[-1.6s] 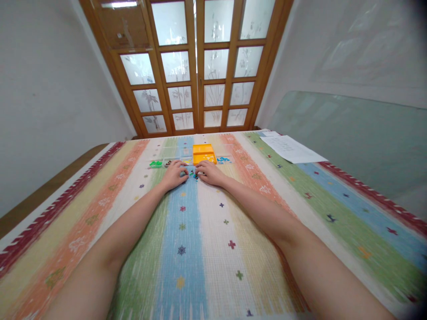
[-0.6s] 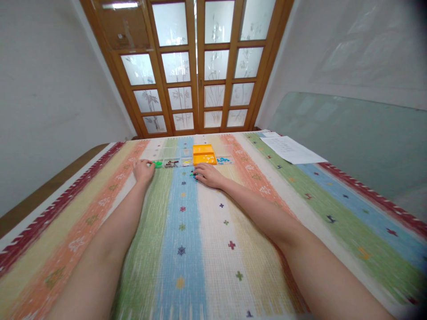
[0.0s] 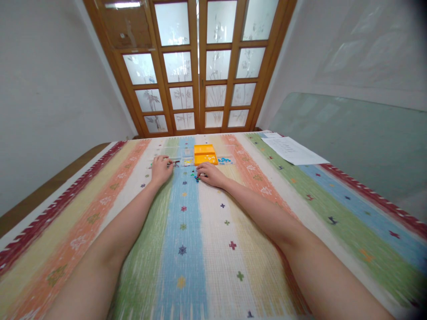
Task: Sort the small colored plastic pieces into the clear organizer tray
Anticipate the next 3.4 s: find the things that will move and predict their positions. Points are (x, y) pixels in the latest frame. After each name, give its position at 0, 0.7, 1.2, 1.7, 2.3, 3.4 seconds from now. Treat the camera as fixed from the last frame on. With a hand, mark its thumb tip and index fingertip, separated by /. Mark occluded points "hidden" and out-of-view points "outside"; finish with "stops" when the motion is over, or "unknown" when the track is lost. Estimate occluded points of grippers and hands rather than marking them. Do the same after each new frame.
small brown plastic piece: hidden hidden hidden (191, 176) (188, 175) (175, 164)
left hand: (172, 165)/(173, 165) (193, 178)/(199, 180) (191, 179)/(195, 179) (191, 178)/(193, 179) (189, 175)/(190, 175) (175, 167)/(175, 168)

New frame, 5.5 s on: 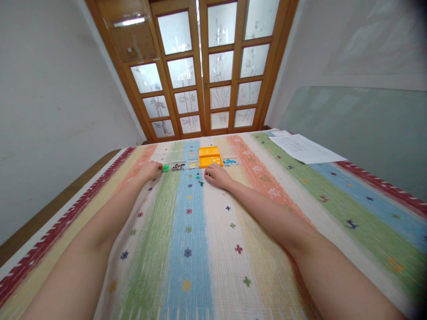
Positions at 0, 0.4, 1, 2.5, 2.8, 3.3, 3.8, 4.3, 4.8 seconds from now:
small blue plastic piece: hidden hidden hidden hidden hidden (203, 176) (203, 175) (229, 156) hidden
right hand: (206, 175)/(206, 178) (206, 176)/(206, 178) (206, 176)/(206, 178) (206, 176)/(206, 178) (206, 175)/(206, 177) (206, 172)/(204, 171) (203, 175)/(203, 174) (231, 156)/(230, 157) (228, 160)/(227, 161)

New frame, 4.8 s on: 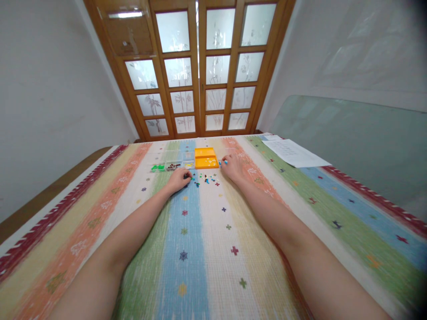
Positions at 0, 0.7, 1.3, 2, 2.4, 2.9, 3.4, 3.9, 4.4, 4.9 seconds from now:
small green plastic piece: (191, 176) (185, 171) (160, 165) hidden hidden hidden hidden hidden hidden hidden
small yellow plastic piece: hidden hidden (207, 176) (211, 164) (215, 160) (215, 159) (213, 161) hidden hidden hidden
small brown plastic piece: hidden hidden hidden hidden hidden (192, 175) (190, 175) (181, 166) (176, 164) hidden
left hand: (189, 179)/(192, 179) (185, 173)/(186, 173) (158, 167)/(159, 165) (168, 166)/(170, 166) (190, 175)/(195, 173) (190, 176)/(194, 176) (189, 177)/(192, 176) (179, 168)/(181, 167) (175, 165)/(176, 162) (183, 170)/(186, 167)
right hand: (224, 161)/(223, 162) (212, 167)/(211, 168) (210, 176)/(207, 176) (213, 168)/(211, 167) (217, 163)/(214, 161) (218, 162)/(214, 159) (215, 163)/(212, 162) (214, 164)/(210, 164) stops

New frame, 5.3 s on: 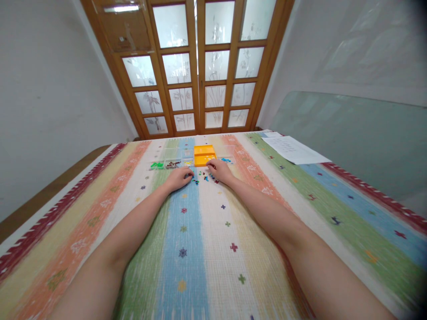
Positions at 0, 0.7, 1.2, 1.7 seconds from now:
right hand: (210, 166)/(206, 167) (205, 171)/(203, 171) (198, 179)/(195, 177) (202, 173)/(201, 174)

